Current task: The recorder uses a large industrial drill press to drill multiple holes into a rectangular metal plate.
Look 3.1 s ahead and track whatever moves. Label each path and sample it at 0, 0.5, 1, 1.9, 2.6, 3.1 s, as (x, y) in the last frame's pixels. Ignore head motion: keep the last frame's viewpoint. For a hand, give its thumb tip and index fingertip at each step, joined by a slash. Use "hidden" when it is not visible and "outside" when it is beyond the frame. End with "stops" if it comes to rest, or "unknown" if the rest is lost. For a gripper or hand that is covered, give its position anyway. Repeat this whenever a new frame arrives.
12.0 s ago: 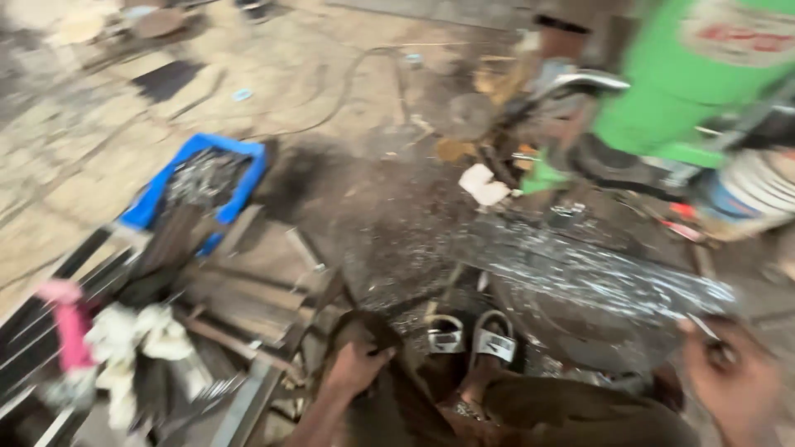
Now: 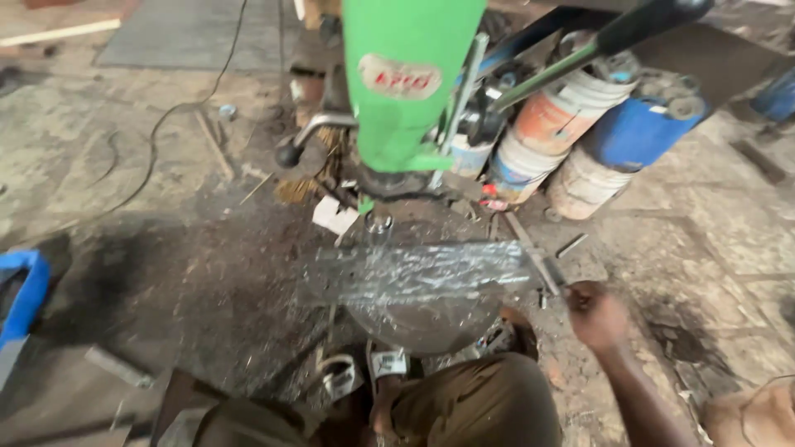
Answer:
short flat metal strip: (558, 277) (494, 300) (491, 340) (491, 378) (472, 358) (413, 421)
right hand: (563, 292)/(566, 291) (509, 318)/(512, 316) (503, 350)/(503, 346) (510, 384)/(509, 380) (490, 359)/(490, 353) (454, 351)/(446, 333)

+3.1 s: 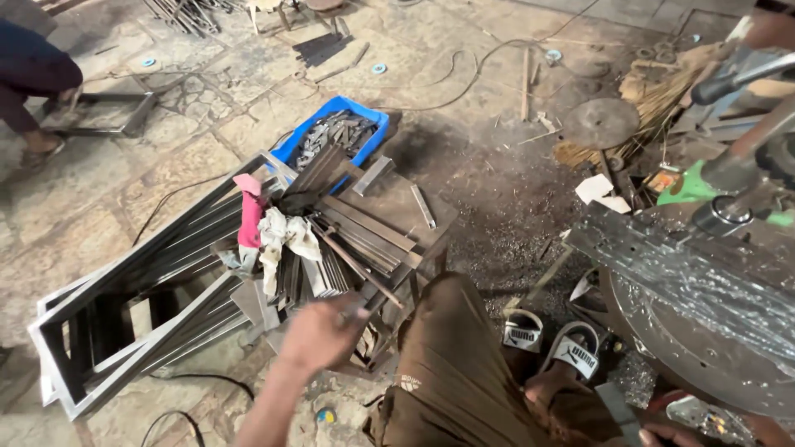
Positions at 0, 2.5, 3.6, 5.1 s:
short flat metal strip: (620, 413) (629, 424) (622, 431) (678, 307)
flat dark steel bar: (354, 307) (436, 320) (606, 264) (620, 297)
left hand: (357, 313)/(360, 299) (443, 389)/(444, 297) (624, 290)/(600, 236) (602, 294)/(597, 282)
right hand: (716, 384)/(713, 362) (649, 444)/(642, 441) outside (705, 330)/(713, 321)

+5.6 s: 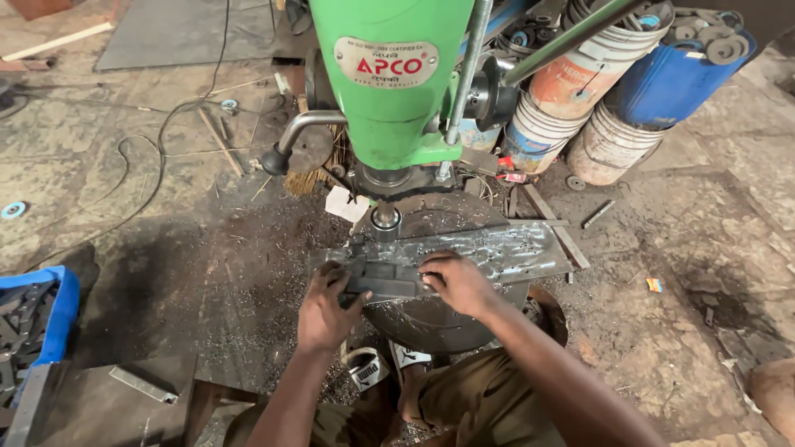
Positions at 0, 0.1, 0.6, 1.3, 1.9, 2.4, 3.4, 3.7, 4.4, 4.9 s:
short flat metal strip: (395, 272) (394, 272) (395, 271) (389, 271) (381, 265) (377, 264) stops
flat dark steel bar: (379, 288) (379, 288) (382, 287) (377, 288) (369, 281) (366, 278) stops
left hand: (369, 296)/(350, 273) (370, 295)/(348, 274) (370, 297)/(347, 274) (367, 297)/(343, 283) (352, 299)/(335, 282) (347, 297)/(332, 279) stops
right hand: (429, 280)/(423, 272) (429, 280)/(424, 271) (425, 288)/(423, 273) (412, 300)/(412, 282) (403, 291)/(407, 269) (398, 289)/(403, 268) stops

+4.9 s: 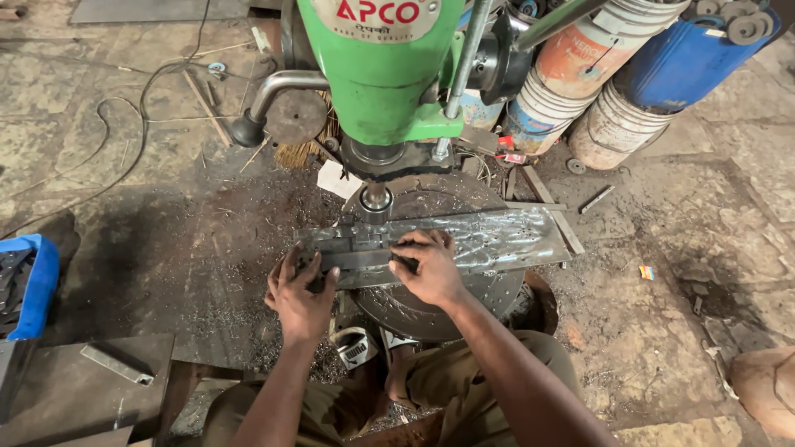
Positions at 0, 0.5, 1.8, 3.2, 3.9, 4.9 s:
short flat metal strip: (368, 245) (364, 245) (375, 249) (426, 256) (397, 276) (372, 262)
right hand: (392, 268)/(392, 252) (387, 268)/(387, 252) (395, 260)/(397, 243) (458, 274)/(457, 259) (429, 285)/(426, 270) (396, 271)/(399, 259)

